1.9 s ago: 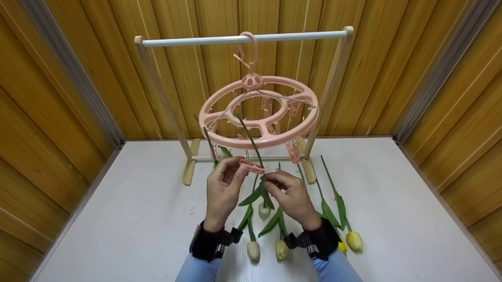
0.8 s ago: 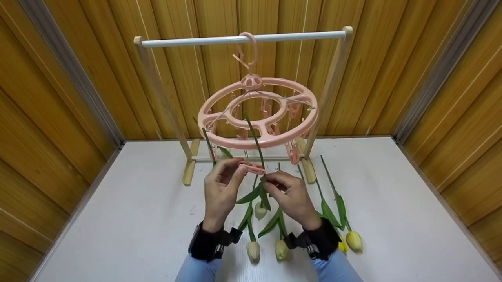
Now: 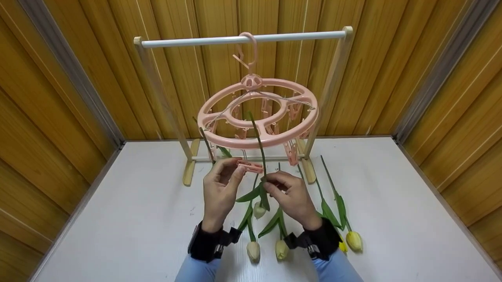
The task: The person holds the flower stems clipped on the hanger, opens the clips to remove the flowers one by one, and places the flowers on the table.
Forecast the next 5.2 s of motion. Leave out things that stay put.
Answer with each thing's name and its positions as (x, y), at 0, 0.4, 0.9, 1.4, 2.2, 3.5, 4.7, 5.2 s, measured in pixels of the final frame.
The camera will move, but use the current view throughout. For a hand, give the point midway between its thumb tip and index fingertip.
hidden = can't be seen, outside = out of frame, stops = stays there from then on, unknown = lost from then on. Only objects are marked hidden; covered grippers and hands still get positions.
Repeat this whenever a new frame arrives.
white tulip: (263, 186) (263, 187) (263, 186) (264, 186) (266, 186) (285, 178) (270, 189) (264, 194)
left hand: (248, 167) (246, 166) (243, 164) (237, 161) (233, 158) (260, 175) (265, 188) (256, 197)
right hand: (267, 185) (267, 186) (267, 187) (268, 187) (270, 187) (290, 180) (276, 191) (270, 195)

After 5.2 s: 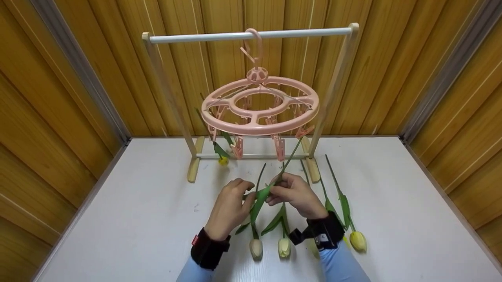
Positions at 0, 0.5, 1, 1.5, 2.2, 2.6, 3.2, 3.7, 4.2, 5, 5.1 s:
white tulip: (267, 190) (260, 194) (255, 195) (251, 194) (236, 197) (235, 201) (235, 209) (234, 210) stops
left hand: (259, 193) (257, 197) (256, 200) (249, 201) (236, 204) (234, 208) (235, 215) (234, 217) (233, 217) (230, 200) (229, 195)
right hand: (273, 191) (266, 195) (262, 192) (260, 194) (264, 193) (270, 189) (273, 187) (274, 186) (275, 186) stops

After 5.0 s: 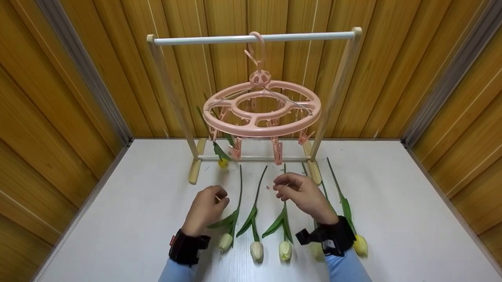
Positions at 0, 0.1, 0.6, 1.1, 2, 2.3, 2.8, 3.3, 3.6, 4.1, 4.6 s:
yellow tulip: (217, 148) (217, 148) (217, 148) (217, 148) (225, 155) (231, 162) (241, 170) (250, 176) (257, 177) (250, 175) (250, 176)
left hand: (232, 202) (231, 197) (224, 171) (219, 146) (213, 137) (223, 142) (237, 146) (253, 161) (261, 164) (250, 162) (259, 165)
right hand: (280, 189) (280, 189) (282, 187) (283, 182) (277, 179) stops

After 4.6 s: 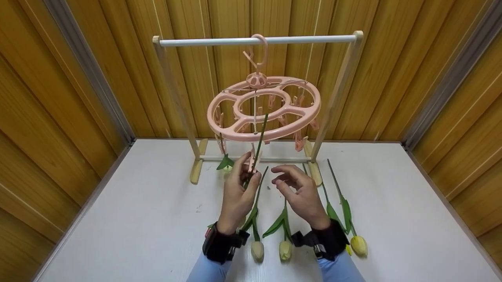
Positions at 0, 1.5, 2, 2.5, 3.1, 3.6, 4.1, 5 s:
yellow tulip: (252, 176) (255, 184) (255, 184) (254, 185) (252, 186) (249, 186) stops
left hand: (261, 165) (263, 169) (264, 180) (263, 181) (260, 180) (258, 179) stops
right hand: (279, 178) (267, 156) (270, 156) (270, 155) (273, 155) (273, 157) (272, 158) (271, 161)

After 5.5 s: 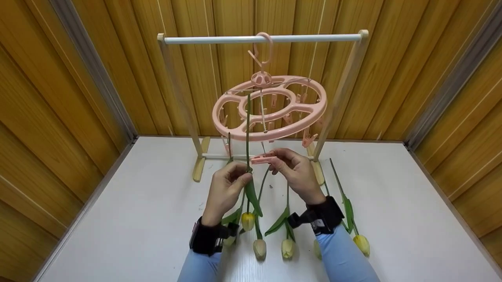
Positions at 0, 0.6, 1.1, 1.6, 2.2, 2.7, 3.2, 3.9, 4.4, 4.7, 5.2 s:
yellow tulip: (249, 181) (244, 178) (242, 176) (238, 176) (231, 176) (219, 181) (209, 186) (205, 193) (207, 200) (208, 203) (211, 207)
left hand: (257, 176) (251, 174) (249, 173) (246, 172) (237, 172) (226, 175) (215, 180) (212, 188) (214, 196) (215, 198) (217, 203)
right hand: (274, 159) (276, 158) (280, 158) (287, 167) (293, 177) (292, 182) (286, 185) (284, 186) (285, 186) (282, 187) (273, 194)

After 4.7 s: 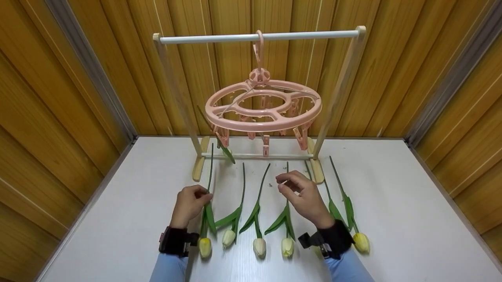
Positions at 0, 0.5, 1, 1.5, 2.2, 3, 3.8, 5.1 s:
yellow tulip: (207, 202) (210, 206) (211, 209) (213, 210) (213, 211) (213, 211) (213, 211) hidden
white tulip: (224, 148) (224, 148) (224, 148) (224, 148) (224, 148) (224, 148) (212, 165) (216, 186)
left hand: (215, 198) (217, 202) (216, 205) (216, 205) (215, 186) (222, 159) (229, 151) (245, 168)
right hand: (281, 186) (272, 193) (270, 194) (271, 193) (274, 191) (267, 184) (260, 183) (271, 181)

